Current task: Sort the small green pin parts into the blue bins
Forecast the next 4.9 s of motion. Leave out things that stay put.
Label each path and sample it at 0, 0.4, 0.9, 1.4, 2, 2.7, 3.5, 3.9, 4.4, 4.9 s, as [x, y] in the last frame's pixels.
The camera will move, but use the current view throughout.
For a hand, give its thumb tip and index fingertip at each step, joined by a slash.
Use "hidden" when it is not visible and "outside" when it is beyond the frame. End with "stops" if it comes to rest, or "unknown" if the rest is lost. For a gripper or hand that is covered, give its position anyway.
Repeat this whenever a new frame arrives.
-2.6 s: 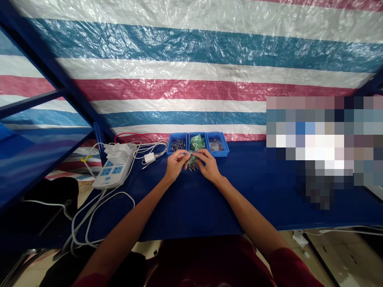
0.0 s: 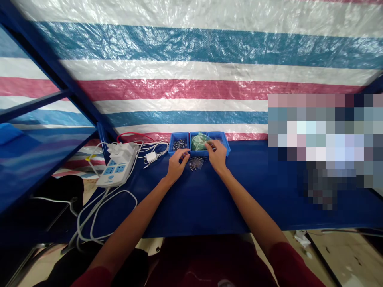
left hand: [190, 155]/[191, 152] [189, 156]/[191, 156] [193, 163]/[192, 163] [195, 162]/[193, 161] [193, 158]/[190, 152] [193, 159]/[194, 158] [191, 157]/[191, 159] [192, 157]/[192, 158] [191, 154]/[190, 163] [193, 157]/[192, 153]
right hand: [206, 144]/[204, 146] [201, 147]/[200, 144] [199, 162]/[203, 160] [200, 156]/[201, 157] [201, 157]/[196, 155] [198, 158]/[196, 159] [199, 159]/[194, 156] [200, 158]/[195, 155] [199, 159]/[193, 158] [201, 156]/[197, 154]

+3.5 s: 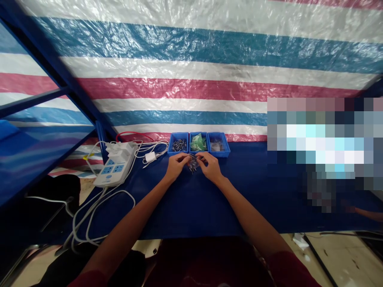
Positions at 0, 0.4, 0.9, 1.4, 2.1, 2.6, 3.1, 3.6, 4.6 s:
small clear plastic bag: [193, 159] [194, 159] [194, 160] [195, 156] [196, 156] [207, 154] [233, 137] [233, 129] hidden
left hand: [191, 157]/[191, 159] [192, 157]/[192, 158] [191, 154]/[190, 163] [193, 157]/[192, 154] [188, 152]/[189, 150] [188, 154]/[189, 153] [189, 155]/[191, 154] [189, 156]/[191, 155] [194, 168]/[194, 167]
right hand: [198, 160]/[194, 156] [200, 159]/[195, 155] [199, 160]/[193, 159] [201, 156]/[196, 154] [200, 155]/[201, 158] [205, 153]/[202, 153] [233, 140]/[232, 138] [233, 130]/[230, 129] [196, 169]/[198, 167]

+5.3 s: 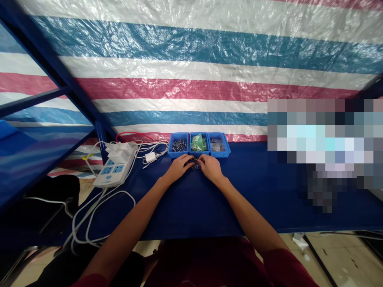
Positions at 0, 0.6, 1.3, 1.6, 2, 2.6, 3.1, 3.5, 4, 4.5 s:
bunch of small metal pins: [195, 166] [194, 162] [195, 162] [194, 162] [194, 161] [194, 161] [180, 148] [180, 145] hidden hidden
left hand: [194, 163]/[195, 160] [191, 159]/[192, 159] [191, 158]/[191, 158] [194, 162]/[192, 156] [193, 160]/[192, 157] [192, 158]/[192, 158] [180, 152]/[181, 151] [182, 152]/[184, 148] [192, 161]/[192, 161] [191, 159]/[192, 160]

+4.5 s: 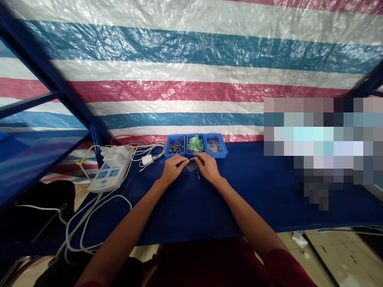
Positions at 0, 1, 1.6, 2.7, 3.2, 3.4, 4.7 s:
left hand: [188, 161]/[189, 162] [176, 154]/[178, 154] [182, 157]/[186, 155] [182, 158]/[185, 157] [180, 160]/[182, 161] [177, 163]/[177, 164] [189, 159]/[189, 160]
right hand: [195, 158]/[192, 158] [199, 156]/[198, 161] [196, 171]/[194, 172] [196, 157]/[195, 163] [197, 158]/[197, 164] [196, 159]/[196, 165] [195, 158]/[194, 162]

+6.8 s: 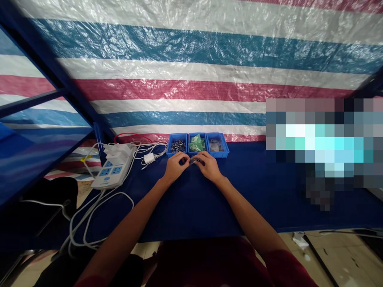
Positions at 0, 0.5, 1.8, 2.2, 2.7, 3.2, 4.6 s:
right hand: [197, 161]/[192, 159] [197, 159]/[196, 161] [200, 159]/[200, 159] stops

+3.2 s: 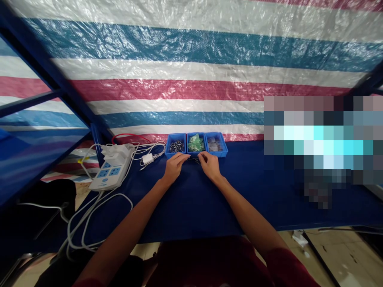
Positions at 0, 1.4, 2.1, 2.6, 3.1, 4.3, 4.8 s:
right hand: [199, 155]/[197, 158] [199, 158]/[197, 159] [195, 157]/[194, 161] [202, 152]/[200, 157] [200, 164]/[198, 165] [204, 152]/[200, 155] [205, 160]/[202, 160]

